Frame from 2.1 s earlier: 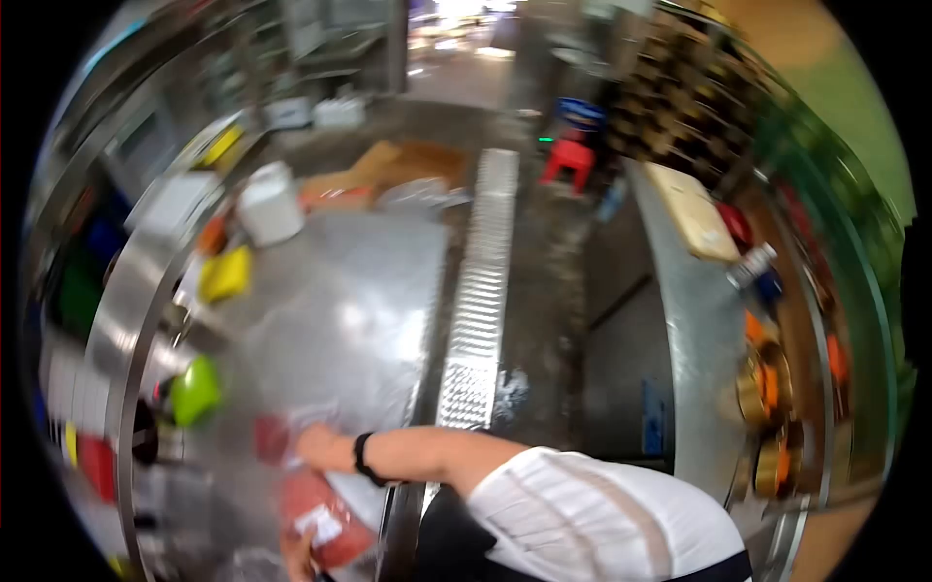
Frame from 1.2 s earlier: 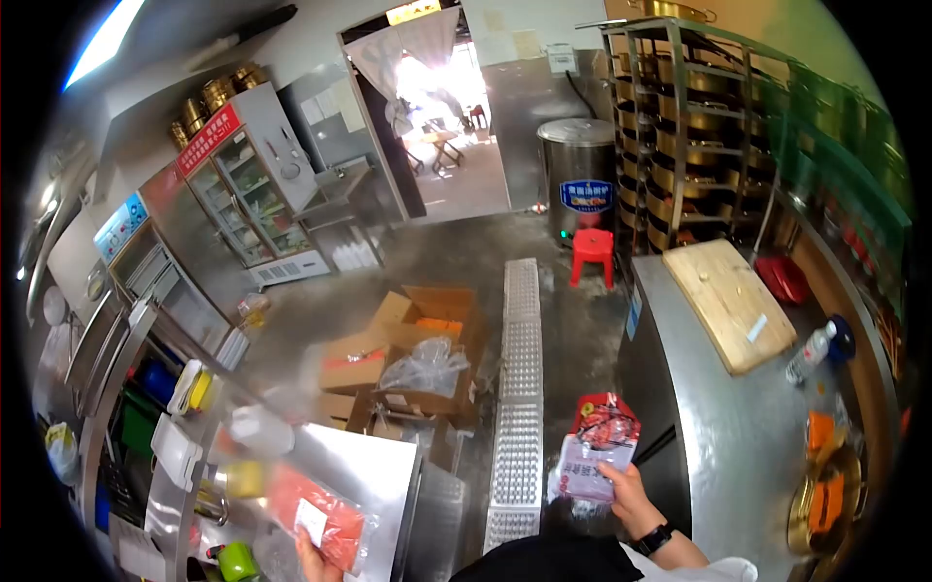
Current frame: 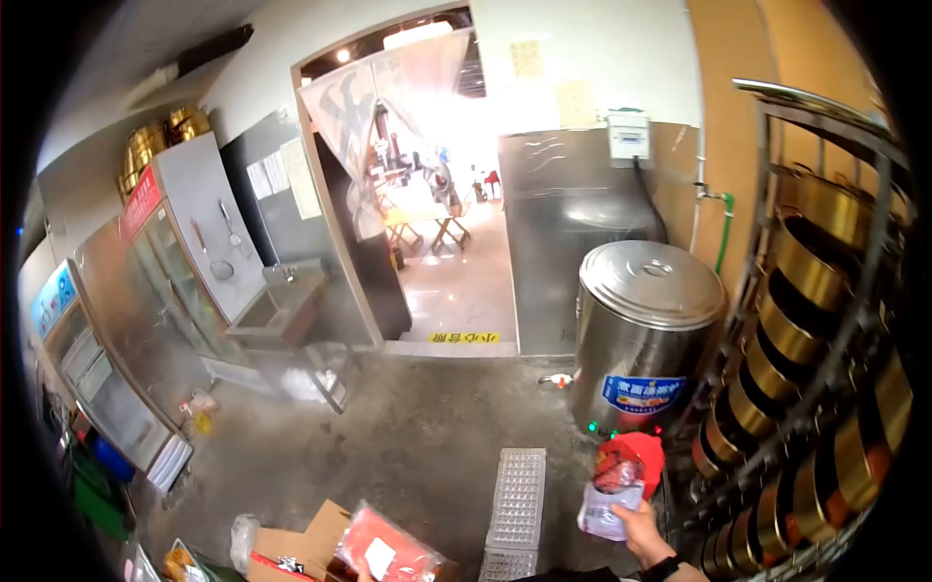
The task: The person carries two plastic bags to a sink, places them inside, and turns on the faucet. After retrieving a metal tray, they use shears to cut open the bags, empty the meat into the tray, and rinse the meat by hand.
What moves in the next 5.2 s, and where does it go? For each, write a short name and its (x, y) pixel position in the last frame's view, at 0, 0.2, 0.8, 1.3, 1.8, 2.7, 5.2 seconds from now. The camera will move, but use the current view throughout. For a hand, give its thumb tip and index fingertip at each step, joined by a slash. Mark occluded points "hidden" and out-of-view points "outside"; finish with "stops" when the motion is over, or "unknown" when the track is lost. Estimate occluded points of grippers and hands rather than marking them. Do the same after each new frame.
red and white printed meat bag: (613, 490) (539, 414) (438, 322) (341, 264) (277, 268) (274, 296) hidden
clear meat bag with white label: (386, 551) (360, 517) (318, 375) (283, 333) (256, 302) (268, 306) hidden
left hand: (364, 558)/(385, 554) (339, 516)/(353, 513) (306, 379)/(308, 381) (273, 332)/(275, 337) (251, 301)/(251, 305) (268, 305)/(264, 309) unknown
right hand: (611, 509)/(614, 496) (543, 429)/(545, 420) (440, 325)/(442, 322) (345, 265)/(344, 266) (284, 269)/(285, 268) (277, 296)/(276, 298) unknown

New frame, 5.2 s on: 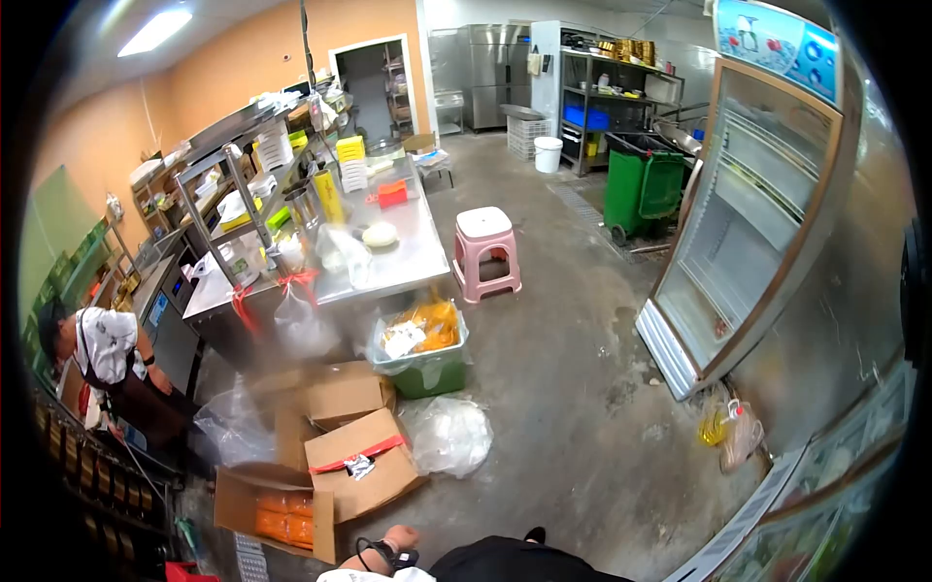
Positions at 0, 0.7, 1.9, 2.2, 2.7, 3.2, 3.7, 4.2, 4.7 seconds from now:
orange-handled shears: hidden hidden (372, 192) (372, 192) (370, 206) (386, 194) (416, 202) (431, 266) (441, 400)

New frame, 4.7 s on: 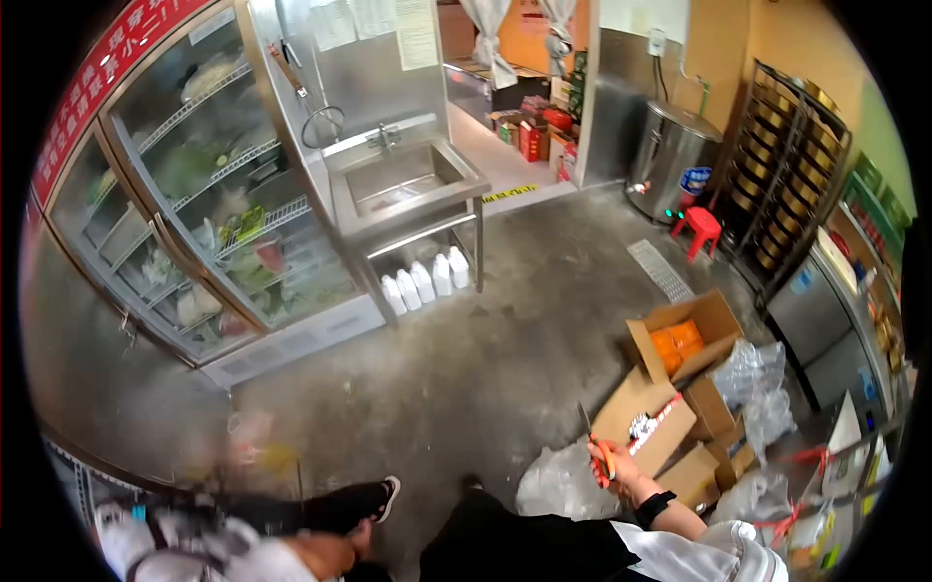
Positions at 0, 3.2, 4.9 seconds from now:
orange-handled shears: (597, 451) (523, 413) hidden
left hand: (386, 547)/(384, 553) (504, 270)/(502, 271) (497, 447)/(485, 444)
right hand: (590, 447)/(589, 452) (536, 404)/(525, 411) unknown

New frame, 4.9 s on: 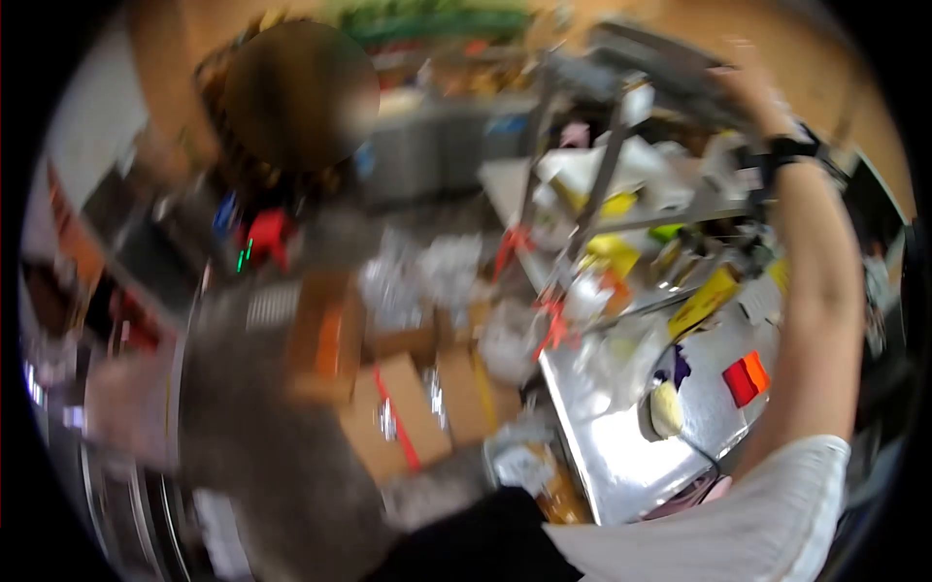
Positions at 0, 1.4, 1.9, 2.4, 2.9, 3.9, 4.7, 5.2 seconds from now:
red and white printed meat bag: hidden hidden hidden (145, 532) (145, 532) (143, 532) hidden (99, 511)
orange-handled shears: hidden outside outside outside outside hidden hidden (110, 529)
deep stainless steel tray: (677, 76) hidden (190, 470) (153, 476) (108, 474) (105, 497) (120, 519) (121, 518)
left hand: outside outside outside outside outside (150, 539)/(156, 544) unknown
right hand: (708, 64)/(718, 38) (209, 309)/(189, 284) (188, 473)/(177, 467) (158, 483)/(146, 479) (106, 465)/(98, 466) (95, 488)/(94, 489) (112, 510)/(104, 506) (110, 522)/(107, 517)

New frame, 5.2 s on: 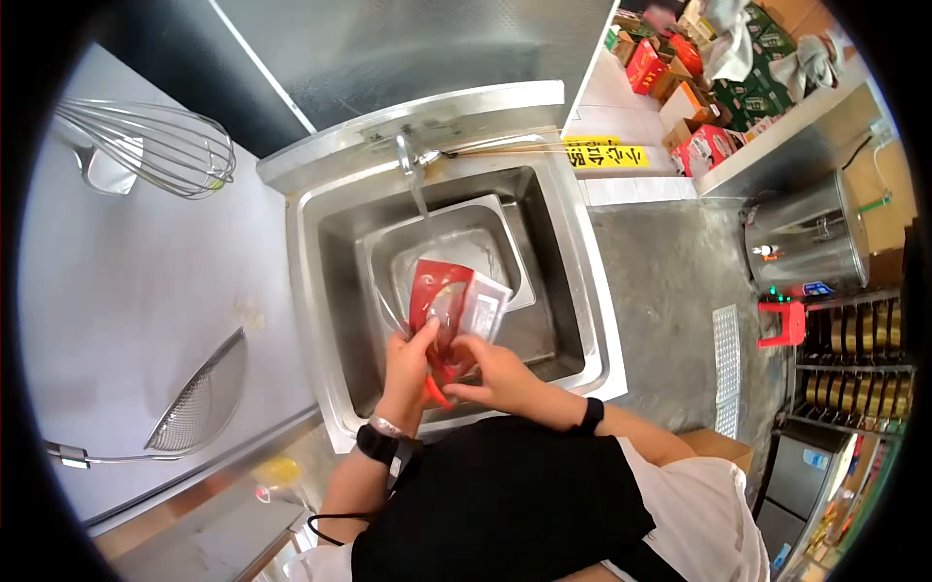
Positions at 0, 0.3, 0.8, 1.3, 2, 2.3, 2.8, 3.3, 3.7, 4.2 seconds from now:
red and white printed meat bag: (454, 310) (424, 297) (421, 311) (424, 323) (439, 324) (465, 334) (469, 349) (470, 351) (470, 351) (501, 355)
orange-handled shears: (425, 378) (437, 367) (540, 330) (463, 300) (584, 354) (554, 372) (547, 378) (540, 367) (532, 362) (559, 370)
left hand: (432, 318)/(437, 322) (428, 312)/(431, 308) (400, 323)/(400, 316) (409, 344)/(417, 310) (415, 335)/(417, 316) (433, 341)/(437, 319) (441, 359)/(443, 342) (446, 361)/(450, 344) (452, 363)/(460, 343) (491, 364)/(505, 340)
right hand: (452, 384)/(454, 344) (446, 375)/(448, 339) (525, 360)/(526, 315) (445, 331)/(447, 291) (565, 375)/(572, 335) (548, 398)/(553, 358) (540, 409)/(546, 366) (533, 399)/(537, 353) (524, 395)/(530, 347) (546, 402)/(558, 360)

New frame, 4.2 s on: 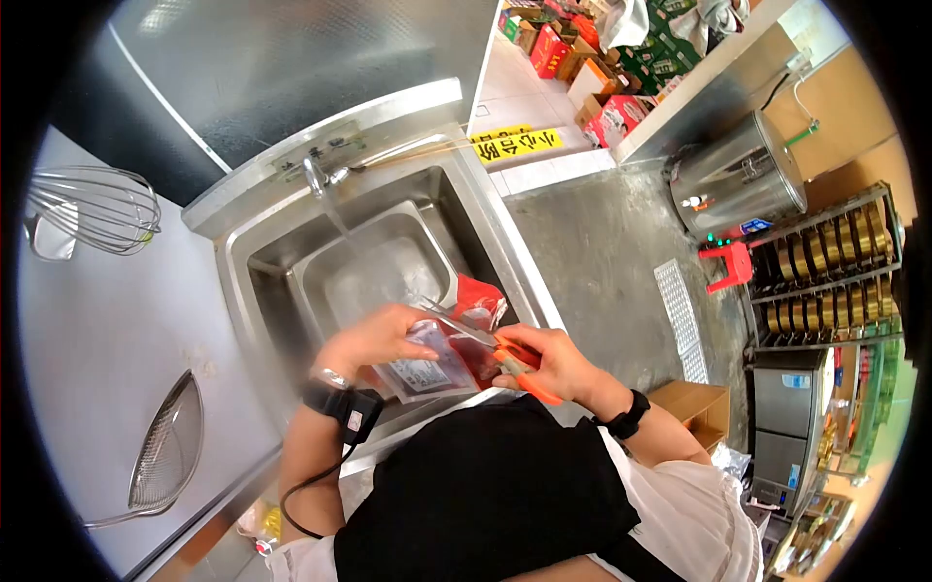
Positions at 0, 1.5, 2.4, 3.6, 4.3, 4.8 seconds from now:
red and white printed meat bag: (441, 349) (404, 306) (406, 299) (455, 335) stops
orange-handled shears: (501, 351) (444, 299) (410, 252) (516, 332) (500, 265) (499, 264)
left hand: (435, 359)/(443, 334) (382, 309)/(386, 301) (363, 301)/(367, 293) (381, 354)/(376, 353) (394, 298)/(369, 268) (372, 294)/(364, 271)
right hand: (497, 384)/(499, 342) (426, 300)/(442, 274) (405, 267)/(405, 241) (510, 346)/(521, 326) (516, 285)/(510, 252) (512, 281)/(512, 249)

